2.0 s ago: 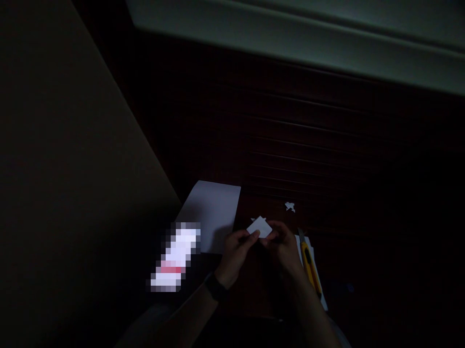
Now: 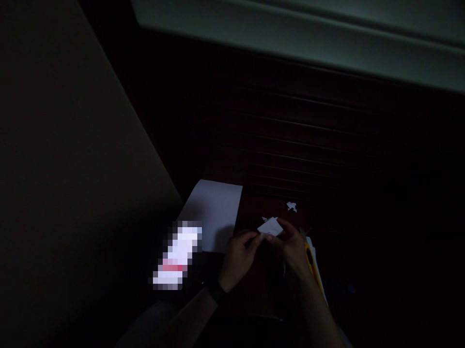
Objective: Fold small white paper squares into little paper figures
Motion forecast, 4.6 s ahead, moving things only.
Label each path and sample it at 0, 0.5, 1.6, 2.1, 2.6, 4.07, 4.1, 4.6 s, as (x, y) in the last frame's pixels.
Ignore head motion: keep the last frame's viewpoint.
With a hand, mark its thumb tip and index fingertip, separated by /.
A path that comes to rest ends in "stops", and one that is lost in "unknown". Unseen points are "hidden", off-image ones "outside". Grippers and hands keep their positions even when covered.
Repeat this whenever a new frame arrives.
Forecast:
small white folded paper square: (270, 227) (268, 230) (265, 231) (264, 230) (264, 230) (262, 231) (263, 231) (258, 230)
left hand: (262, 238)/(265, 239) (263, 240)/(262, 242) (265, 240)/(266, 233) (265, 239)/(266, 239) (264, 238)/(267, 237) (262, 236)/(265, 231) (261, 235)/(264, 231) (253, 229)/(256, 230)

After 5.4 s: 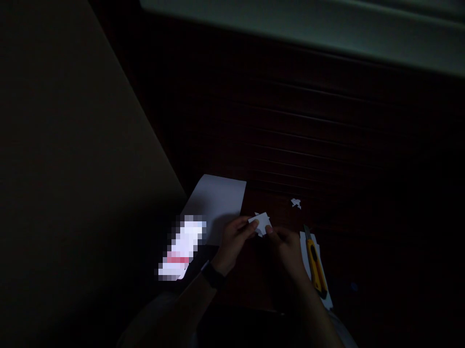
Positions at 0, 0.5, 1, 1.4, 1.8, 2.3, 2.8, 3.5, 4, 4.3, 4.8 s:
small white folded paper square: (260, 222) (256, 219) (263, 232) stops
left hand: (257, 224)/(260, 221) (252, 221)/(251, 213) (259, 231)/(261, 227) (260, 231)/(261, 228) (260, 230)/(263, 226) (259, 228)/(265, 227) (263, 229)/(265, 223) stops
right hand: (271, 228)/(264, 231) (269, 233)/(270, 229) (264, 250)/(262, 241) (263, 248)/(261, 240) (266, 248)/(265, 233) (270, 242)/(269, 231) (270, 241)/(268, 231) (269, 243)/(268, 239) (268, 243)/(264, 233) (267, 244)/(264, 235) (267, 249)/(264, 237)

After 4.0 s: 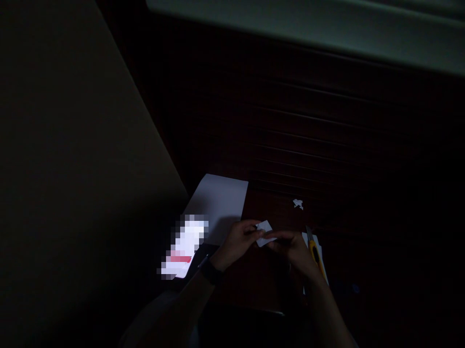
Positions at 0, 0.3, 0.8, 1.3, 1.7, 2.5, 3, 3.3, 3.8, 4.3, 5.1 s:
left hand: (265, 231)/(267, 226) (266, 232)/(267, 226) (264, 233)/(264, 225) (265, 234)/(265, 226) (266, 234)/(266, 227) (269, 240)/(271, 239) (263, 229)/(266, 231) (263, 227)/(264, 222) (263, 226)/(264, 225) (262, 227)/(263, 221) (265, 229)/(264, 217)
right hand: (270, 244)/(266, 234) (269, 245)/(266, 236) (269, 250)/(266, 237) (270, 245)/(268, 238) (270, 245)/(268, 238) (272, 240)/(272, 236) (273, 234)/(274, 233) (273, 232)/(273, 233) (273, 231)/(272, 232) (272, 231)/(277, 228) (275, 230)/(280, 230)

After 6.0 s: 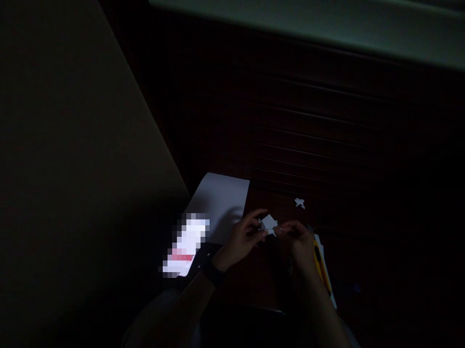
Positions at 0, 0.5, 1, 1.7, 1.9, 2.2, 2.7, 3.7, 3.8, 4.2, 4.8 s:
left hand: (267, 233)/(267, 214) (270, 236)/(265, 227) (269, 233)/(262, 212) (267, 233)/(261, 214) (266, 234)/(263, 215) (268, 234)/(263, 214) (266, 231)/(256, 208) (266, 233)/(262, 215) (265, 232)/(261, 217) (264, 231)/(259, 217) (266, 232)/(259, 213)
right hand: (278, 229)/(282, 228) (277, 229)/(281, 229) (276, 229)/(281, 228) (272, 233)/(273, 227) (272, 231)/(275, 227) (274, 231)/(279, 227) (272, 232)/(274, 226) (272, 231)/(276, 227) (271, 231)/(275, 226) (270, 231)/(275, 226) (278, 231)/(287, 231)

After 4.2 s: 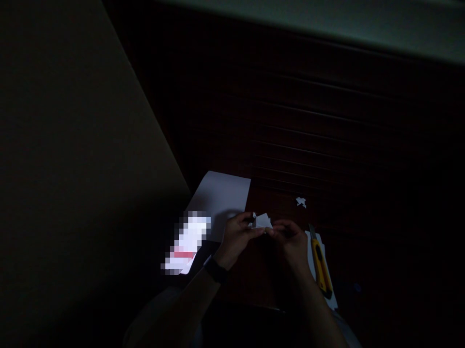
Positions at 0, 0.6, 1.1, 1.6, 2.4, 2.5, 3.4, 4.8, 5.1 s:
small white folded paper square: (263, 222) (269, 222) (265, 226) (265, 227) (264, 238) (264, 237) (267, 232) (267, 230) (271, 226)
left hand: (265, 230)/(260, 215) (266, 230)/(260, 212) (262, 225)/(255, 209) (261, 221)/(260, 215) (266, 231)/(266, 224) (264, 226)/(264, 222) (261, 224)/(264, 228) (263, 228)/(263, 234) (265, 226)/(267, 231)
right hand: (271, 230)/(276, 225) (278, 230)/(288, 230) (273, 230)/(282, 222) (276, 230)/(277, 227) (268, 249)/(265, 243) (270, 244)/(266, 239) (274, 238)/(267, 234) (269, 237)/(265, 233) (273, 229)/(271, 229)

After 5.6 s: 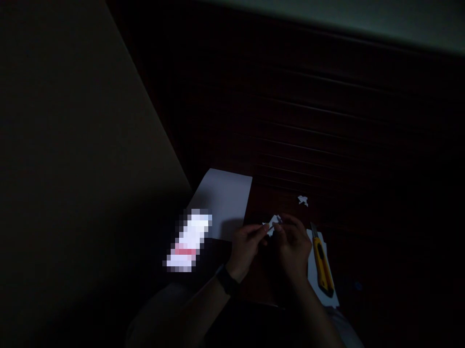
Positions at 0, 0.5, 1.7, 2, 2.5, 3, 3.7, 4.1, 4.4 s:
small white folded paper square: (273, 224) (273, 224) (269, 221) (270, 220) (269, 220) (267, 226) stops
left hand: (268, 227)/(270, 230) (272, 230)/(272, 232) (265, 227)/(266, 228) (266, 228)/(267, 229) (265, 228)/(268, 228) (270, 230)/(266, 220) (268, 229)/(267, 229) stops

